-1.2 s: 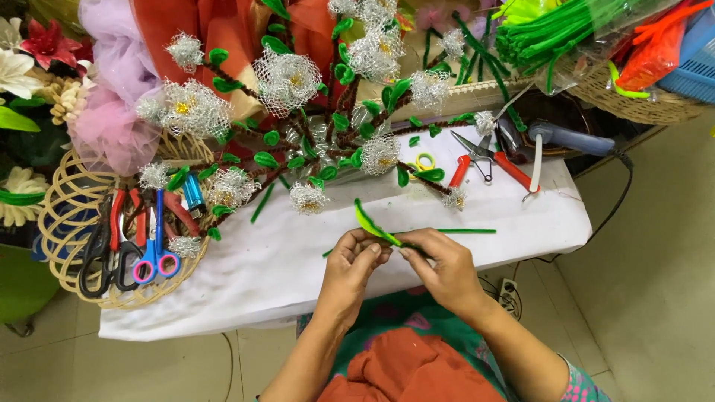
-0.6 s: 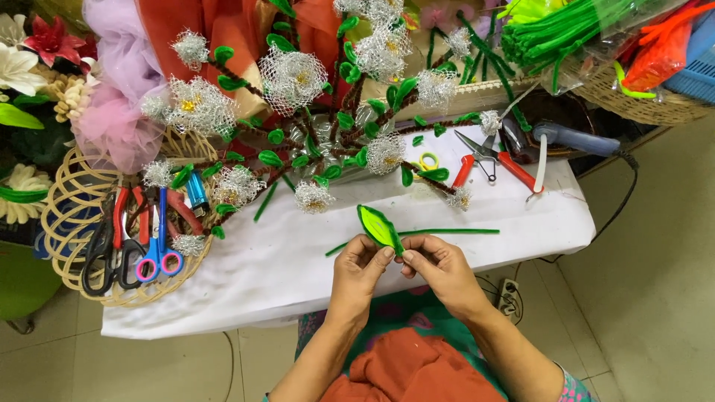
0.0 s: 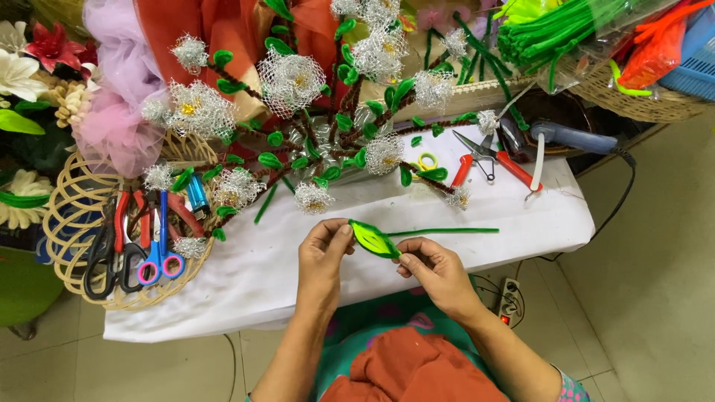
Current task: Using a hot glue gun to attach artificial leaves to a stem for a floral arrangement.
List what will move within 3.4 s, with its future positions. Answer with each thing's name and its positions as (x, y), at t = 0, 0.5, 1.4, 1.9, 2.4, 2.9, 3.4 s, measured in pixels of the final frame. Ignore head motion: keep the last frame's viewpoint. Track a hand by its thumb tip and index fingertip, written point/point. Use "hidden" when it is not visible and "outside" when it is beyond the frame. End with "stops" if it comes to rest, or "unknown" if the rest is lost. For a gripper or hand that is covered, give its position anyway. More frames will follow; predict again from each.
green pipe-cleaner leaf: (373, 239) (371, 245) (379, 238) (373, 241) (374, 238) (364, 215) (286, 204)
left hand: (348, 225)/(352, 224) (354, 233)/(354, 231) (369, 218)/(383, 220) (361, 221)/(376, 222) (356, 221)/(372, 220) (340, 238)/(364, 239) (322, 380)/(370, 367)
right hand: (405, 256)/(397, 251) (401, 260)/(393, 255) (401, 257)/(394, 255) (395, 259)/(387, 255) (397, 249)/(390, 253) (395, 232)/(390, 226) (320, 214)/(324, 214)

